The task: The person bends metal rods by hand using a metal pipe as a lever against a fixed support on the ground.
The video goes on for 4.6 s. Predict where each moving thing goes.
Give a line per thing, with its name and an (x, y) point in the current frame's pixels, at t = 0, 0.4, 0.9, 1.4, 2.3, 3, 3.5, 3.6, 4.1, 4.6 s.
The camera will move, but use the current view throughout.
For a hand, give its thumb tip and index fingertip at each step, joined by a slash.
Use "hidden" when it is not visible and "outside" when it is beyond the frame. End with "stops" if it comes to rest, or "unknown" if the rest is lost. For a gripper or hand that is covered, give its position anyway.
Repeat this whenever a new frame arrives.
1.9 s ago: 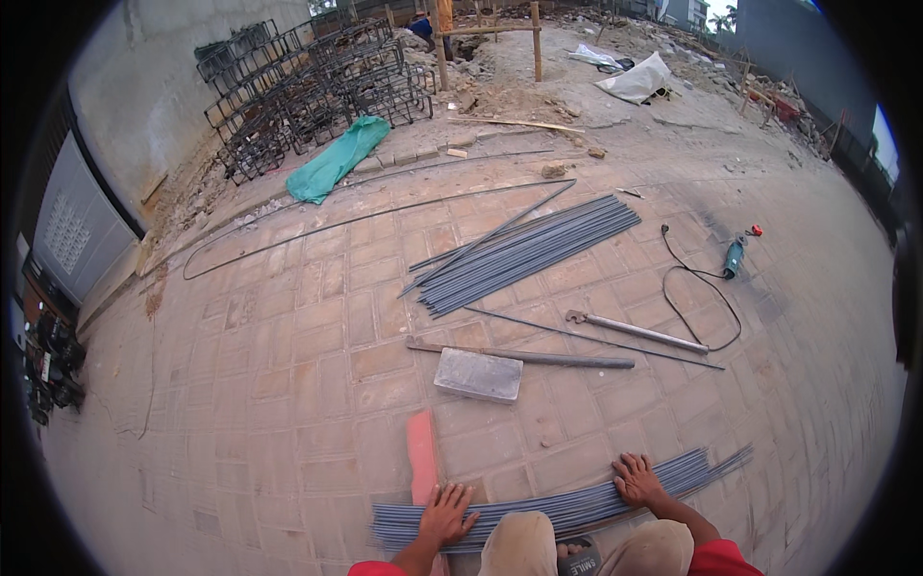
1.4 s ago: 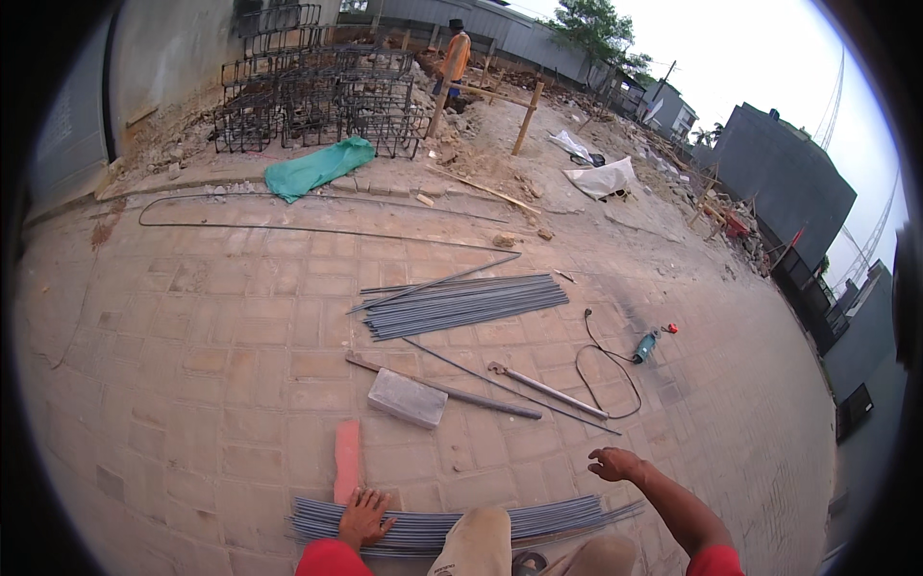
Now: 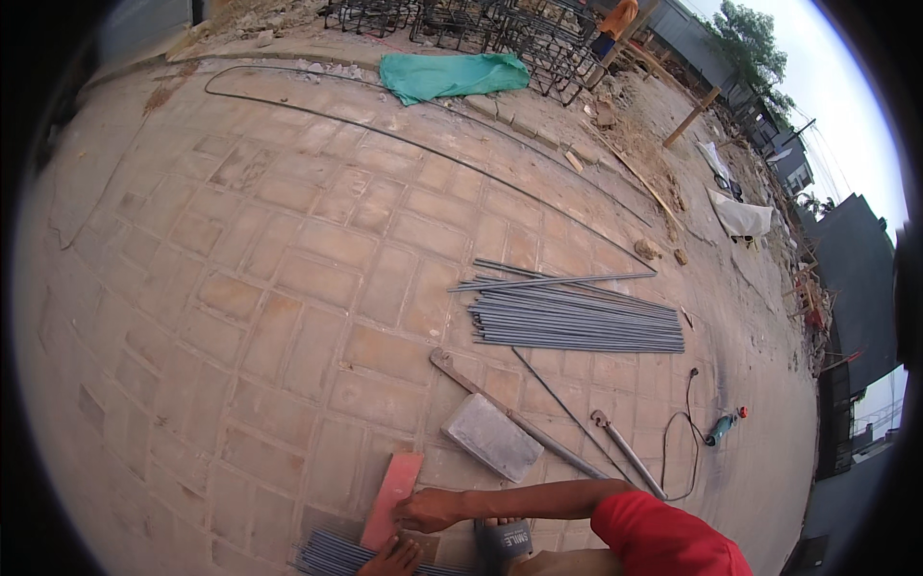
bundle of steel rods: (346, 559) (355, 558) outside outside outside (461, 575) outside outside outside (455, 573)
left hand: outside/(418, 552) (428, 567)/(424, 542) outside (420, 573)/(410, 565) outside outside outside outside outside outside
right hand: (405, 525)/(397, 519) (390, 518)/(390, 509) (455, 538)/(458, 520) (443, 563)/(437, 552) (467, 560)/(466, 552) (452, 560)/(443, 543) (481, 530)/(469, 516) (469, 542)/(456, 528) (465, 543)/(453, 535) (502, 523)/(492, 512)

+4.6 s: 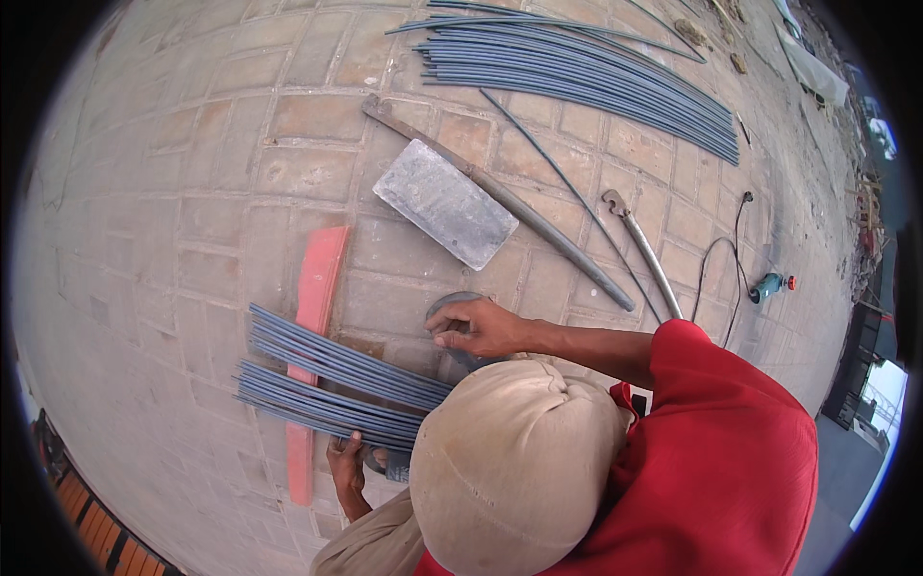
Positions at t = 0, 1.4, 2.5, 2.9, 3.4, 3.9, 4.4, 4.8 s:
bundle of steel rods: (397, 403) (371, 412) (371, 412) (371, 412) (371, 412) (371, 412) (374, 383) (373, 381)
silver pipe rebar bender: (650, 259) (650, 259) (583, 183) (454, 246) (154, 507) (175, 516) (200, 538) (221, 554)
long dark pipe rebar bender: (502, 197) (293, 333) (446, 183) (363, 146) stops
left hand: (358, 435)/(346, 426) (207, 281)/(234, 306) (474, 207)/(444, 214) (350, 310)/(317, 283) (93, 437)/(130, 399) (120, 472)/(142, 469) (179, 506)/(198, 497) (198, 523)/(216, 516)
right hand: (448, 339)/(440, 322) (559, 244)/(565, 208) (581, 182)/(581, 180) (445, 229)/(410, 210) (231, 429)/(225, 430) (225, 352)/(212, 350) (246, 372)/(234, 363) (244, 377)/(237, 368)

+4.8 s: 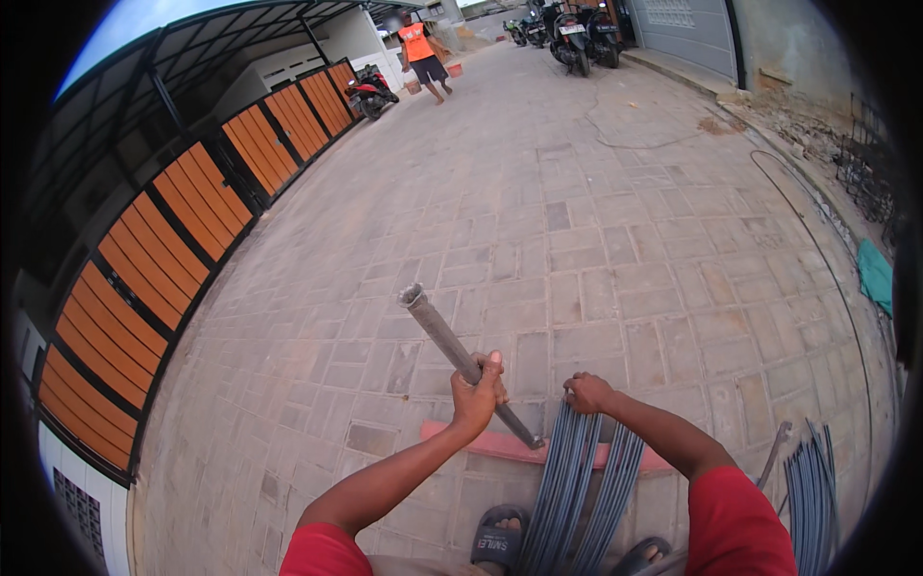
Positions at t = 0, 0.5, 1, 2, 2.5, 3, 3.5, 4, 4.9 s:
bundle of steel rods: (577, 511) (576, 511) (572, 509) (570, 507) (569, 508) (574, 513) (567, 521) (568, 535) (569, 526)
silver pipe rebar bender: (470, 372) (468, 376) (467, 375) (474, 371) (474, 368) (480, 369) (474, 364) (476, 373) (475, 351)
left hand: (498, 353)/(497, 374) (489, 358)/(489, 376) (488, 356)/(486, 376) (497, 354)/(495, 374) (498, 348)/(495, 368) (502, 350)/(498, 368) (493, 342)/(489, 363) (500, 351)/(495, 370) (485, 318)/(480, 348)
right hand: (568, 398)/(568, 388) (567, 400)/(569, 391) (566, 402)/(570, 395) (570, 414)/(578, 405) (568, 413)/(576, 403) (564, 415)/(571, 401) (564, 403)/(559, 389) (550, 429)/(551, 422) (551, 410)/(554, 405)

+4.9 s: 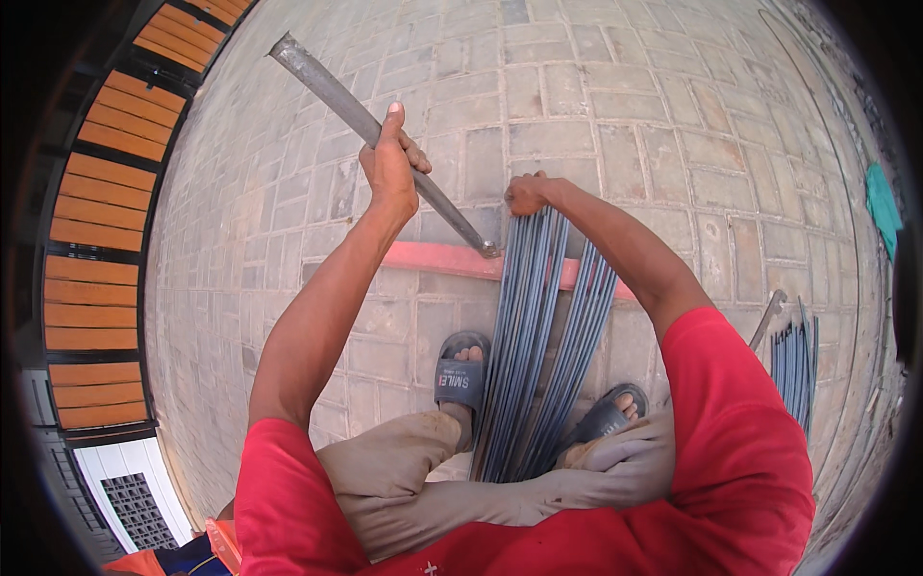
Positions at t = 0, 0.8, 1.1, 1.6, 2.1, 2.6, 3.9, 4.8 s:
silver pipe rebar bender: (385, 144) (419, 123) (441, 103) (462, 106) (453, 104) (455, 113) (456, 102) (443, 107)
left hand: (398, 102)/(398, 141) (442, 90)/(433, 130) (464, 73)/(454, 108) (481, 70)/(469, 96) (474, 68)/(459, 97) (476, 70)/(460, 101) (479, 70)/(464, 102) (460, 71)/(452, 99)
right hand: (511, 214)/(514, 209) (502, 214)/(506, 213) (502, 214)/(505, 211) (508, 214)/(510, 211) (506, 216)/(516, 212) (498, 219)/(509, 214) (490, 209)/(501, 211) (556, 166)/(568, 170)

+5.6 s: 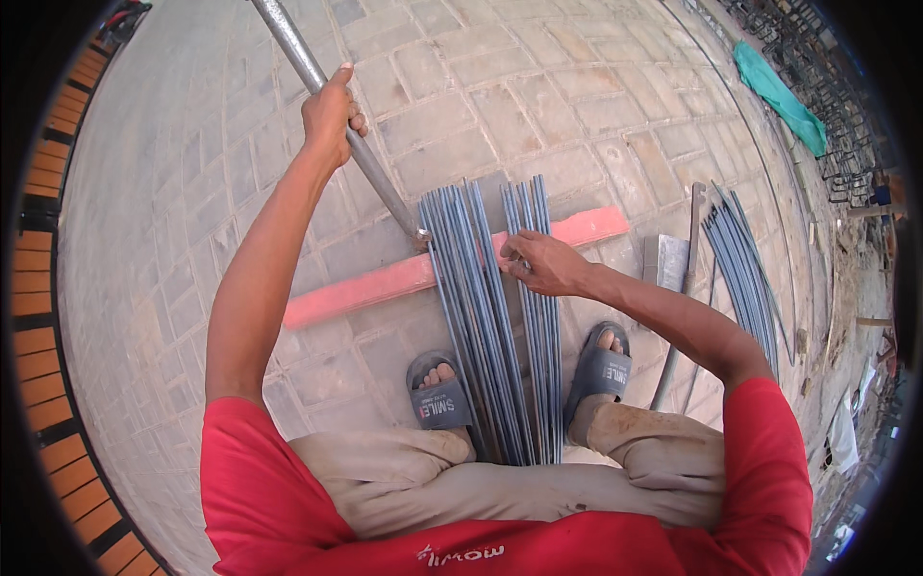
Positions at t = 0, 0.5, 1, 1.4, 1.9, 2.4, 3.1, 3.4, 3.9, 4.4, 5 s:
bundle of steel rods: (505, 346) (505, 346) (504, 345) (518, 340) (532, 314) stops
silver pipe rebar bender: (337, 115) (341, 112) (339, 103) (342, 108) (348, 109) (339, 109) (321, 121) (321, 127) (336, 116) stops
left hand: (351, 66)/(343, 96) (354, 63)/(351, 91) (359, 61)/(351, 90) (361, 62)/(357, 91) (366, 59)/(356, 89) (358, 58)/(348, 91) (324, 74)/(320, 113) (320, 74)/(318, 113) (345, 65)/(337, 103) stops
right hand: (508, 271)/(509, 258) (480, 358)/(476, 345) (468, 361)/(467, 355) (485, 357)/(482, 349) (454, 346)/(466, 340) (449, 343)/(458, 339) (445, 355)/(455, 351) (446, 353)/(455, 349) (448, 341)/(456, 333) stops

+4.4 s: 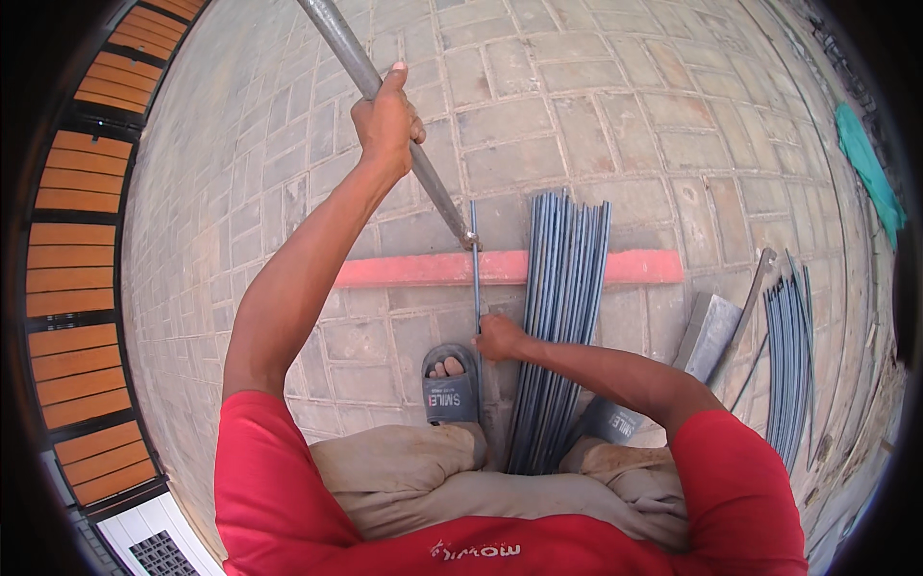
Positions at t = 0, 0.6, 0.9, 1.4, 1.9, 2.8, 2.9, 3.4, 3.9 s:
silver pipe rebar bender: (387, 115) (389, 113) (384, 113) (409, 117) (374, 119) (381, 75) (382, 72) (381, 90) (384, 98)
long dark pipe rebar bender: (740, 328) (740, 328) (740, 328) (740, 328) (724, 355) (801, 118) (729, 45) (502, 12) (486, 57)
left hand: (404, 64)/(392, 103) (406, 64)/(391, 105) (402, 66)/(387, 107) (423, 58)/(402, 96) (384, 72)/(379, 103) outside/(368, 9) outside/(370, 11) outside/(369, 18) outside/(369, 16)
right hand: (473, 341)/(487, 337) (472, 343)/(483, 339) (470, 344)/(481, 339) (497, 344)/(504, 333) (739, 310)/(748, 323) unknown

